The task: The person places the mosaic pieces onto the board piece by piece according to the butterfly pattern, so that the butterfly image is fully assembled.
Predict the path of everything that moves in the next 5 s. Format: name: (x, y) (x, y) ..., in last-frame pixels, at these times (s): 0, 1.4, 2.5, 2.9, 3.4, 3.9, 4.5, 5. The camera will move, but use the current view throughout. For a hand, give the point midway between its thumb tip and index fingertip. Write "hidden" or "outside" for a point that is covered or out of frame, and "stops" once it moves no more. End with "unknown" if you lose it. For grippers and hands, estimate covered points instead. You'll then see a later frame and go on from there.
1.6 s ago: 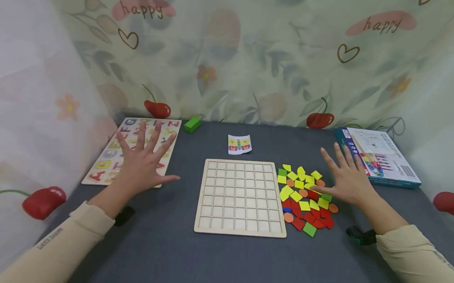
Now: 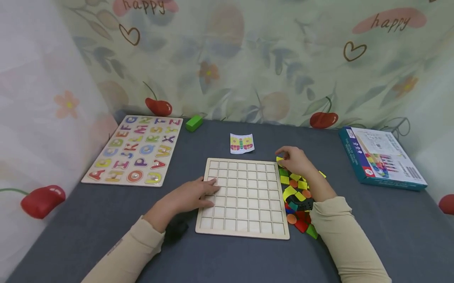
yellow square tile: (279, 160) (213, 173) stops
yellow square tile: (295, 177) (295, 177) (295, 177) (295, 177) (295, 177) (294, 175) (294, 175) (287, 170)
right hand: (275, 158) (213, 169) (241, 160) (269, 158) (291, 167) (295, 174) (294, 174) (287, 166)

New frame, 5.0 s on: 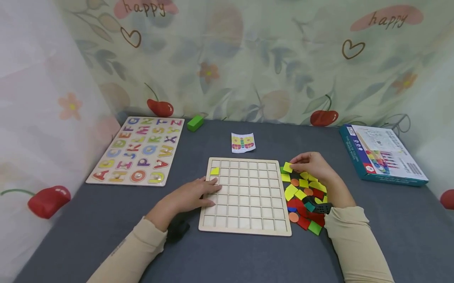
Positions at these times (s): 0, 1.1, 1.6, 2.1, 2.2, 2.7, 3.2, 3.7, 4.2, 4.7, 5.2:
yellow square tile: (288, 167) (229, 168) (224, 171) stops
yellow quarter-circle tile: (304, 175) (304, 175) (304, 175) (304, 175) (304, 175) (304, 175) (304, 175) (304, 175) (304, 174) (302, 174) (290, 169)
right hand: (288, 164) (230, 165) (225, 168) (229, 167) (231, 167) (258, 163) (289, 166) (302, 171) (302, 173) (300, 171) (287, 165)

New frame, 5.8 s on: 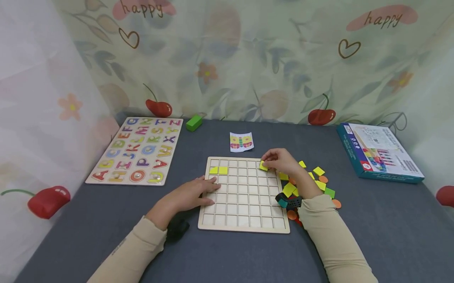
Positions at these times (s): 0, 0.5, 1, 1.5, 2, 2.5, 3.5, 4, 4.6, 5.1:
yellow quarter-circle tile: (263, 166) (240, 169) (233, 171) stops
orange round tile: (292, 180) (292, 180) (292, 180) (292, 180) (292, 180) (292, 180) (293, 180) (279, 172) (252, 170) (242, 171)
right hand: (261, 162) (239, 165) (231, 167) (236, 165) (260, 162) (284, 173) (290, 175) (277, 168) (251, 166) (243, 167)

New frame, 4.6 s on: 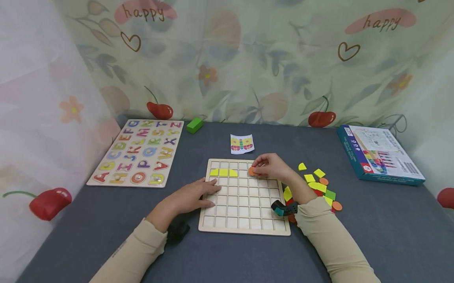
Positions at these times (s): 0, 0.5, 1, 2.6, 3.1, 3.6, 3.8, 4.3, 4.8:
orange round tile: (253, 171) (243, 173) stops
yellow quarter-circle tile: (302, 167) (302, 167) (302, 167) (300, 167) (301, 167) (290, 165) (284, 166) (266, 169) (253, 172)
right hand: (252, 168) (244, 169) (252, 170) (299, 167) (298, 167) (287, 162) (281, 164) (265, 167) (252, 169)

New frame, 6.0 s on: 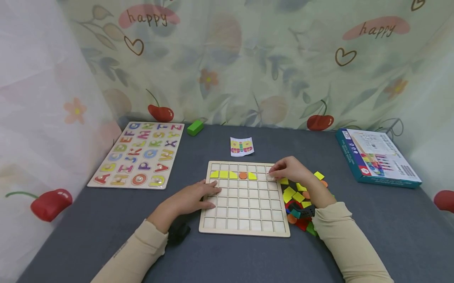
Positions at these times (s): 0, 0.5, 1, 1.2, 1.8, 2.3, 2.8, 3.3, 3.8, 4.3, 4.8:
yellow square tile: (284, 182) (284, 182) (285, 180) (284, 178) (265, 176) (262, 176) (262, 176) (261, 178) hidden hidden hidden
right hand: (268, 173) (282, 177) (283, 178) (283, 175) (265, 172) (261, 172) (260, 173) (257, 174) (250, 175) stops

